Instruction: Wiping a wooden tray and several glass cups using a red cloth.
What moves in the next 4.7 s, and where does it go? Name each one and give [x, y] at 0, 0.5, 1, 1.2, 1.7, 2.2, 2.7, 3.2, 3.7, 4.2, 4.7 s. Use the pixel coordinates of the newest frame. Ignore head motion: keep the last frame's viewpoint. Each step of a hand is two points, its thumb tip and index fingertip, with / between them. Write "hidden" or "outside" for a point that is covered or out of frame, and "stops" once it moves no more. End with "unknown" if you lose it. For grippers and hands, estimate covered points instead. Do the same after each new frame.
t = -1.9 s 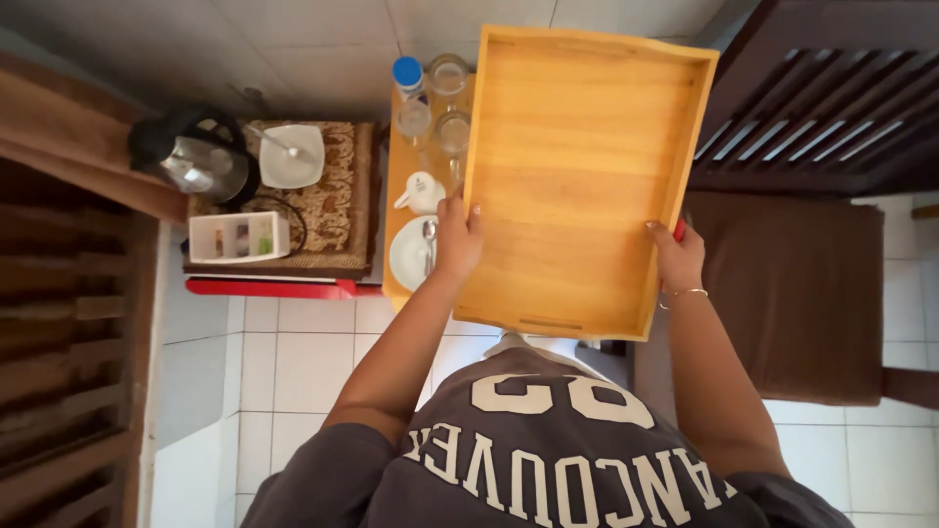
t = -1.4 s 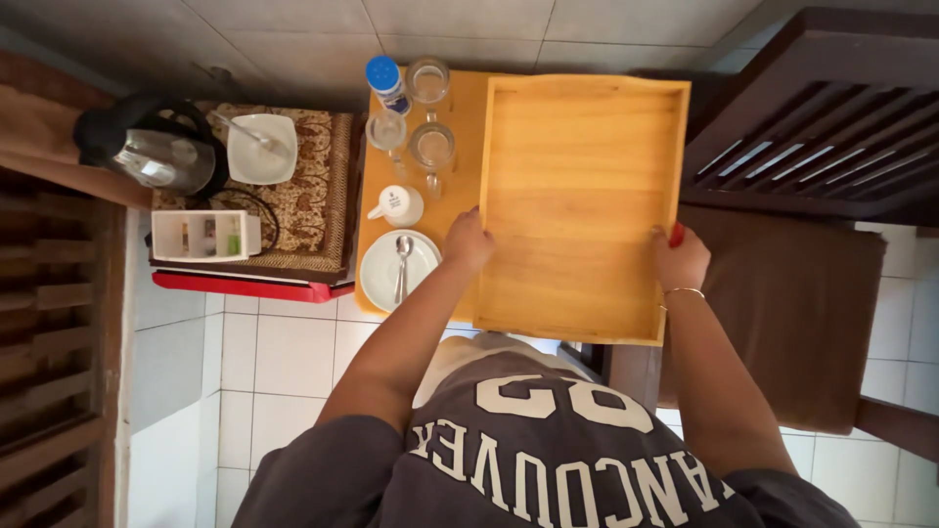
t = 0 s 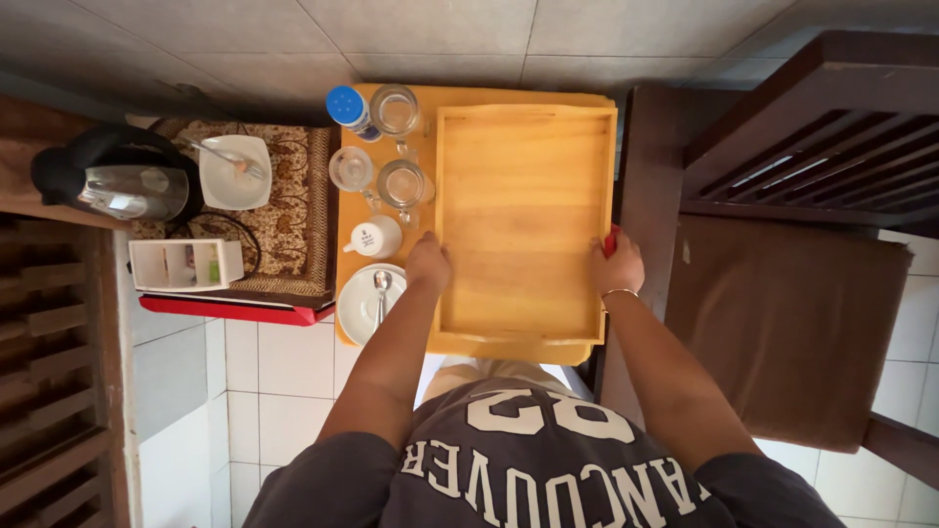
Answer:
wooden tray: [524, 223] [519, 224] [494, 257] stops
red cloth: [610, 242] [609, 244] [592, 216] [531, 219] [486, 248] [480, 255] [498, 237] [530, 173] [526, 171] [534, 170] [511, 191]
glass mug with printed logo: [396, 114] [396, 114] [396, 114] [396, 114] [396, 114] [396, 114] [396, 114] [396, 114] [451, 188] [407, 203] [425, 246]
left hand: [446, 246]/[434, 242] [447, 239]/[433, 238] [458, 254]/[446, 236] [471, 251]/[451, 222] [474, 256]/[448, 237] [470, 267]/[439, 232] [476, 226]/[456, 217] [445, 186]/[478, 149] [452, 203]/[479, 158] [449, 227]/[482, 137] [453, 189]/[441, 156]
right hand: [594, 240]/[613, 232] [583, 244]/[612, 231] [603, 203]/[605, 187] [555, 198]/[546, 186] [493, 246]/[491, 216] [492, 247]/[485, 221] [501, 236]/[499, 216] [528, 171]/[535, 140] [547, 163]/[539, 161] [551, 165]/[538, 149] [494, 203]/[511, 154]

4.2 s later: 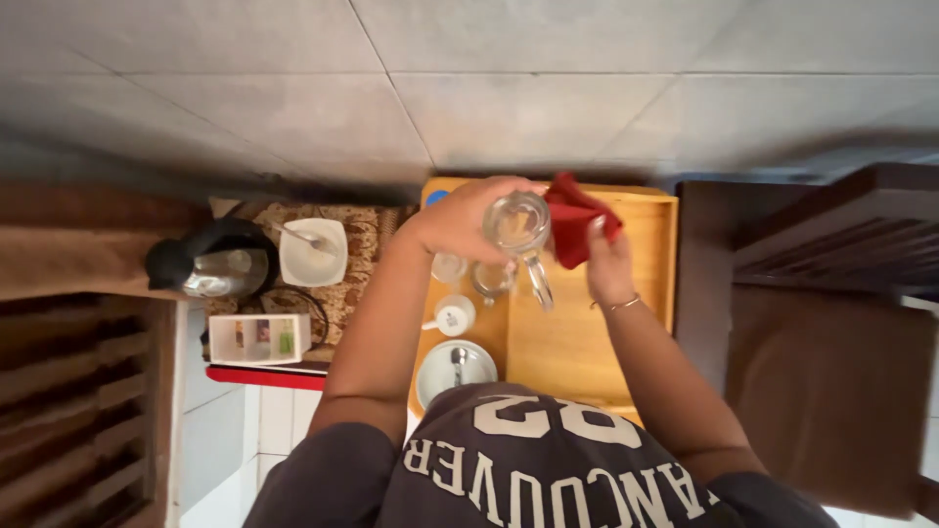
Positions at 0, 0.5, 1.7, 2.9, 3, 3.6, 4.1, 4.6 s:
red cloth: [578, 220] [563, 236] [300, 424] [274, 372] [290, 344] [254, 353] [208, 373] [261, 390]
glass mug with printed logo: [518, 227] [517, 266] [231, 420] [223, 475] [242, 443] [250, 395] [240, 407] [228, 391]
left hand: [510, 266]/[541, 188] [510, 234]/[496, 206] [197, 392]/[282, 334] [194, 411]/[201, 337] [208, 391]/[211, 327] [251, 376]/[243, 335] [230, 399]/[242, 345] [206, 400]/[235, 348]
right hand: [596, 216]/[582, 202] [549, 246]/[562, 204] [332, 497]/[268, 440] [275, 471]/[253, 327] [273, 424]/[269, 296] [286, 406]/[203, 377] [245, 412]/[174, 360] [281, 423]/[224, 372]

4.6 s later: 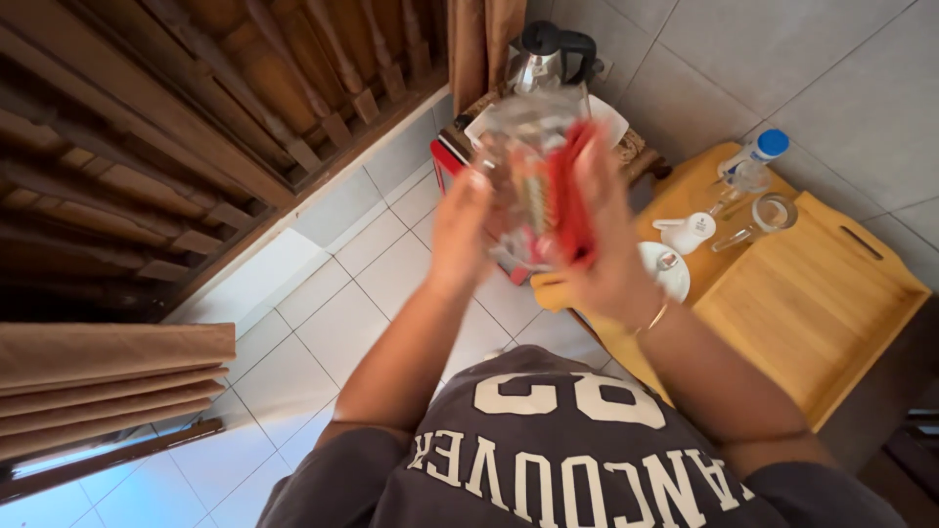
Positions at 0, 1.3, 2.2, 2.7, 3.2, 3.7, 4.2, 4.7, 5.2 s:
red cloth: [572, 194] [623, 169] [535, 203] [554, 228] [552, 235] [592, 223] [565, 212] [574, 196] [563, 223]
glass mug with printed logo: [531, 179] [573, 185] [496, 208] [516, 226] [490, 200] [495, 201] [479, 220] [536, 223] [527, 220]
left hand: [475, 180]/[503, 159] [552, 215]/[529, 164] [499, 228]/[520, 168] [512, 251]/[543, 175] [487, 241]/[486, 157] [498, 253]/[492, 165] [470, 275]/[463, 144] [558, 268]/[532, 177] [543, 264]/[510, 181]
right hand: [542, 235]/[584, 154] [570, 200]/[592, 146] [519, 252]/[543, 145] [530, 278]/[561, 171] [530, 280]/[561, 192] [621, 222]/[602, 192] [566, 233]/[551, 198] [555, 247]/[550, 169] [568, 271]/[539, 209]

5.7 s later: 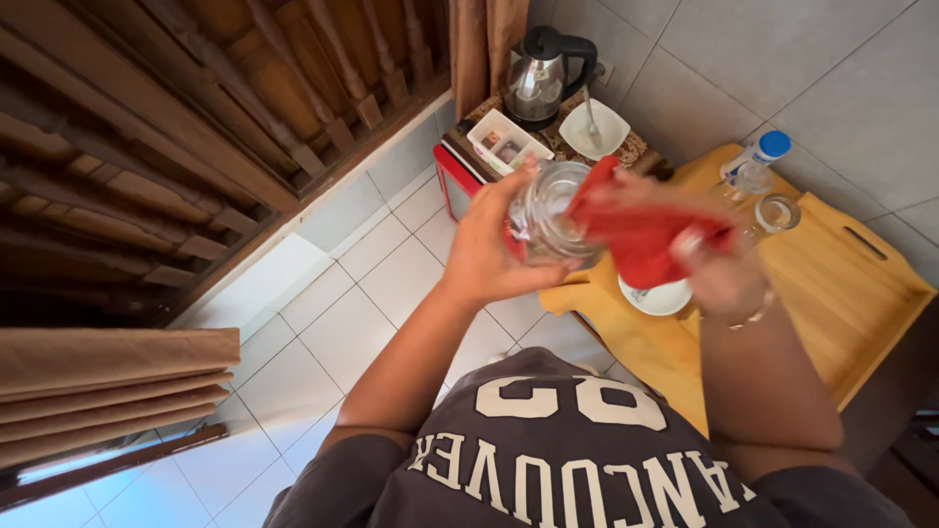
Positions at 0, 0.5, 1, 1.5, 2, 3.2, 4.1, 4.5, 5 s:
red cloth: [643, 227] [593, 186] [576, 223] [592, 207] [591, 174] [572, 189] [613, 189] [555, 210] [575, 218]
glass mug with printed logo: [555, 214] [553, 210] [542, 213] [551, 223] [536, 221] [487, 179] [539, 193] [522, 172] [543, 188]
left hand: [566, 265]/[528, 172] [578, 258]/[542, 163] [577, 255]/[539, 166] [574, 270]/[541, 169] [517, 236]/[548, 170] [449, 179]/[507, 110] [529, 171]/[543, 157] [489, 146]/[540, 138] [525, 154]/[578, 148]
right hand: [672, 248]/[625, 211] [581, 241]/[578, 142] [568, 274]/[547, 189] [594, 242]/[570, 177] [592, 208]/[608, 133] [553, 233]/[584, 157] [603, 183]/[620, 153] [527, 281]/[542, 188] [537, 291]/[554, 210]

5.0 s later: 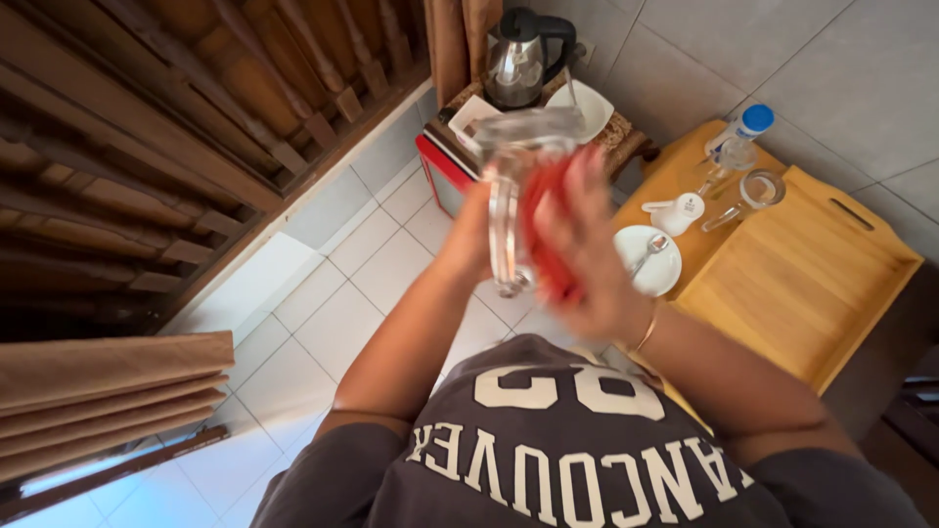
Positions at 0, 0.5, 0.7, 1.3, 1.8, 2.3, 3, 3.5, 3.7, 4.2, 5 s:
red cloth: [555, 223] [584, 171] [585, 170] [606, 172] [615, 112] [556, 215] [541, 165] [526, 172] [550, 158] [510, 170] [538, 153]
glass mug with printed logo: [525, 194] [523, 209] [534, 223] [566, 175] [555, 190] [500, 132] [487, 102] [528, 154] [556, 153] [509, 152] [561, 159]
left hand: [504, 161]/[558, 152] [487, 162]/[536, 153] [488, 174]/[506, 120] [516, 160]/[531, 151] [499, 169]/[520, 176] [444, 135]/[464, 123] [438, 129]/[460, 111] [487, 161]/[494, 139] [502, 153]/[514, 131] [482, 125]/[477, 98] [516, 151]/[529, 110]
right hand: [523, 298]/[532, 217] [561, 222]/[571, 142] [544, 238]/[588, 124] [561, 206]/[660, 133] [591, 169]/[623, 80] [591, 198]/[548, 171] [533, 219]/[520, 167] [526, 215]/[540, 146] [561, 239]/[558, 124] [541, 235]/[517, 187] [546, 212]/[549, 140]

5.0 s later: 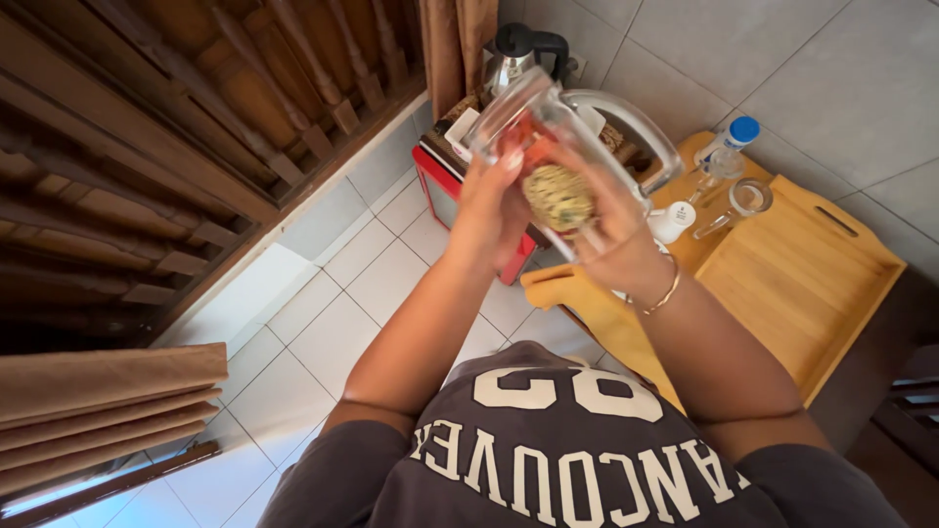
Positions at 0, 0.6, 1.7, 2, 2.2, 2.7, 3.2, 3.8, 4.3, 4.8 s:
red cloth: [536, 158] [548, 224] [776, 243] [736, 259] [822, 256] [885, 260] [916, 315] [933, 306] [913, 274] [739, 186]
glass mug with printed logo: [558, 164] [552, 207] [596, 171] [675, 196] [750, 240] [827, 228] [847, 226] [837, 250] [856, 232] [856, 232]
left hand: [514, 156]/[527, 117] [498, 222]/[541, 116] [612, 191]/[575, 113] [715, 235]/[680, 147] [780, 293]/[779, 186] [867, 262]/[870, 174] [885, 255]/[868, 192] [872, 271]/[853, 212] [792, 239]/[810, 192] [641, 183]/[683, 157]
right hand: [543, 217]/[546, 146] [576, 228]/[557, 171] [804, 263]/[798, 233] [686, 298]/[729, 257] [798, 286]/[834, 240] [864, 266]/[898, 236] outside outside [938, 305]/outside [759, 189]/[753, 172]

